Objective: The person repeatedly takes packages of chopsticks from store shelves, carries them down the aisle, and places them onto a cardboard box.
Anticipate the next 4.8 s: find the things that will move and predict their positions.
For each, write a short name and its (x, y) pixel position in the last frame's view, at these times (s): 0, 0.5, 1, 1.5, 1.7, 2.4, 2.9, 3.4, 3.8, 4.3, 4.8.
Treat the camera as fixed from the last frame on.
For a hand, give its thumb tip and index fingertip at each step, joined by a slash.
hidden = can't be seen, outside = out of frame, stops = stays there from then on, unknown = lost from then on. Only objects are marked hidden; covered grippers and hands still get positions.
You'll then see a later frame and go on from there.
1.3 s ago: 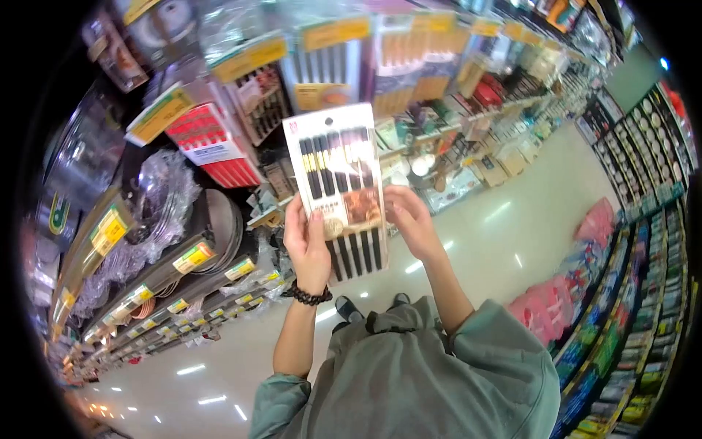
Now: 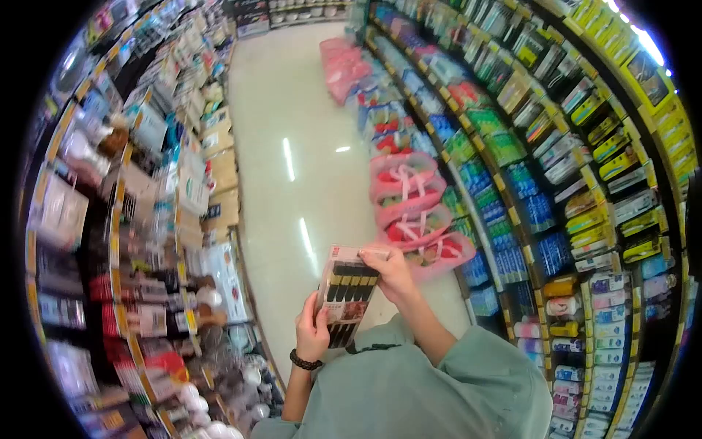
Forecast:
white package of black chopsticks with gold bands: (347, 299) (328, 161) (270, 80) (275, 49) (272, 38) (268, 17) (258, 7) (262, 0) outside outside outside
left hand: (323, 308)/(318, 291) (285, 192)/(285, 182) (236, 79)/(237, 79) (251, 45)/(252, 46) (253, 32)/(253, 33) (254, 11)/(254, 13) (247, 2)/(247, 3) outside outside outside outside
right hand: (362, 255)/(359, 252) (372, 134)/(369, 132) (309, 80)/(306, 82) (305, 52)/(303, 55) (299, 41)/(298, 44) (287, 22)/(286, 24) (275, 11)/(274, 13) (275, 4)/(274, 6) (273, 2)/(272, 3) outside outside

